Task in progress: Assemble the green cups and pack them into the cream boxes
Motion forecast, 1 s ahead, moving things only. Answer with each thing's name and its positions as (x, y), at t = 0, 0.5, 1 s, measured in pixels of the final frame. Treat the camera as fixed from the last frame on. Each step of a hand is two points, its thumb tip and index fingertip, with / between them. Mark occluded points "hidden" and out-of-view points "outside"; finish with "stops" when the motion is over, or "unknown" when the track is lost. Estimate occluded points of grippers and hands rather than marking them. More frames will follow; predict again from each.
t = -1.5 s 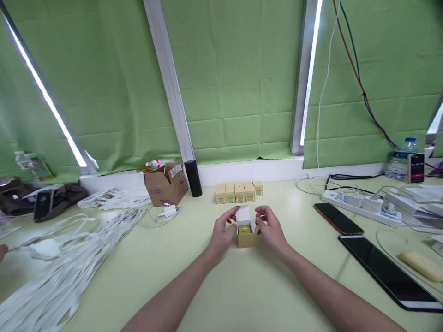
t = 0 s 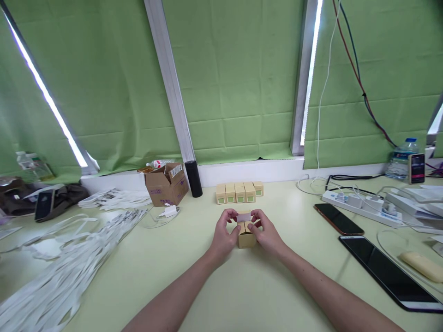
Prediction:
left hand: (239, 226)/(237, 216) (240, 227)/(241, 225) (237, 228)/(239, 226)

